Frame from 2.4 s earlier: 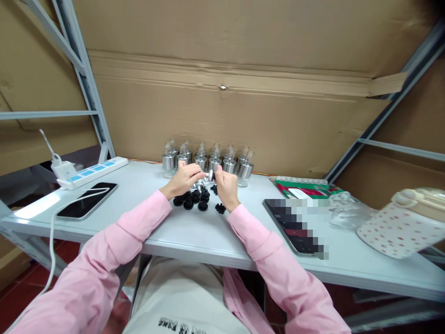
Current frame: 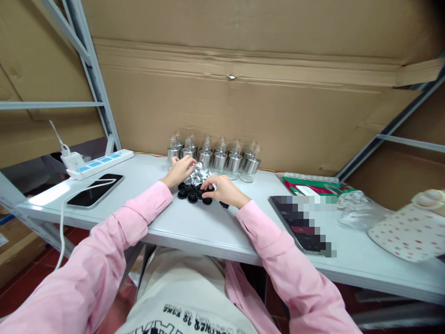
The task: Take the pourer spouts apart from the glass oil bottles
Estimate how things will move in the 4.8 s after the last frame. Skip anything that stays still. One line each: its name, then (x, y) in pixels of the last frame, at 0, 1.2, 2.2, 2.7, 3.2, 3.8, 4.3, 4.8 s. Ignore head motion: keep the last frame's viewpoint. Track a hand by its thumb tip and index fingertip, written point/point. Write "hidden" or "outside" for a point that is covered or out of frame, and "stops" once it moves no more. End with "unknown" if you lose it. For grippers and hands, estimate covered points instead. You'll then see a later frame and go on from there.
left hand: (194, 165)/(196, 165) (193, 165)/(196, 166) (164, 147)/(175, 152) (175, 153)/(176, 154) (183, 166)/(173, 152) (184, 167)/(167, 150) (184, 163)/(190, 155) (182, 166)/(191, 160)
right hand: (203, 196)/(202, 191) (204, 203)/(201, 201) unknown

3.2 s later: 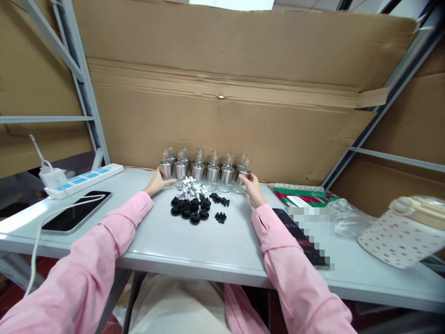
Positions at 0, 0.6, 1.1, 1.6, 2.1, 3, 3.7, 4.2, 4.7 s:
left hand: (176, 180)/(166, 166) (177, 180)/(160, 164) (177, 177)/(184, 169) (175, 180)/(185, 173) (176, 179)/(184, 166) (187, 183)/(184, 183) (188, 181)/(188, 181) (198, 186)/(200, 186) (199, 183)/(200, 181)

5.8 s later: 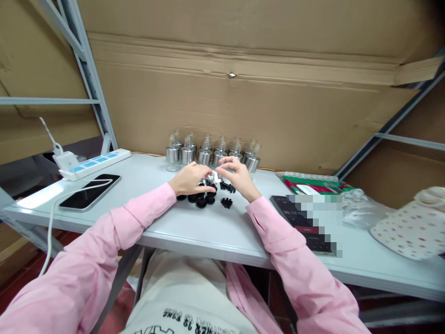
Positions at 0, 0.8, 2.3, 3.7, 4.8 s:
left hand: (216, 190)/(210, 178) (218, 192)/(205, 184) stops
right hand: (215, 169)/(218, 174) (214, 170)/(216, 173) (224, 192)/(223, 193) (219, 173)/(218, 170) (218, 173)/(211, 167)

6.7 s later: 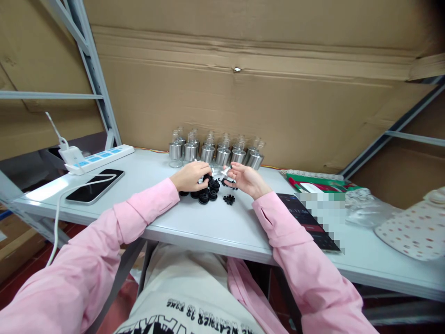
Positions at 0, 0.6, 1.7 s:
white and silver pourer spout: (225, 173) (220, 174) (223, 164)
black round spout cap: (208, 176) (210, 167) (215, 169)
left hand: (206, 180)/(209, 178) (210, 172)/(209, 167) (214, 177)/(212, 170)

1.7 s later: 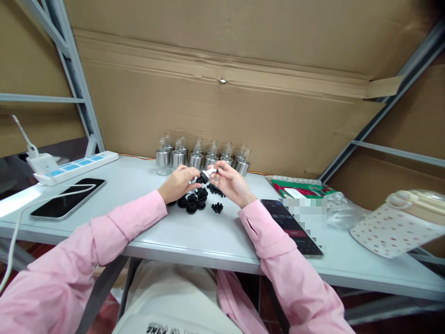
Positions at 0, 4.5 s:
black round spout cap: (203, 177) (202, 187)
right hand: (217, 171)/(219, 166) (289, 217)/(275, 199)

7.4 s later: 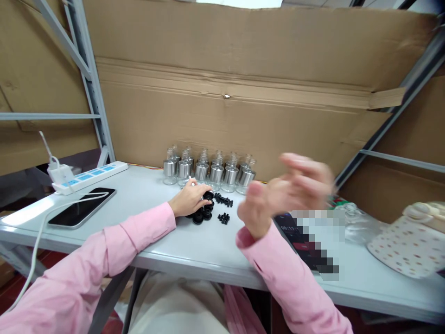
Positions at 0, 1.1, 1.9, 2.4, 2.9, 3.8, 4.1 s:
black round spout cap: (208, 196) (209, 189) (213, 184) (219, 182) stops
left hand: (211, 201)/(212, 192) (206, 195)/(212, 186) (207, 190)/(207, 182) (208, 192)/(205, 185) stops
right hand: (241, 171)/(249, 163) (214, 196)/(214, 191) (215, 189)/(213, 183) (221, 181)/(218, 183) (219, 180)/(220, 187) (218, 184)/(217, 184) (217, 184)/(218, 182)

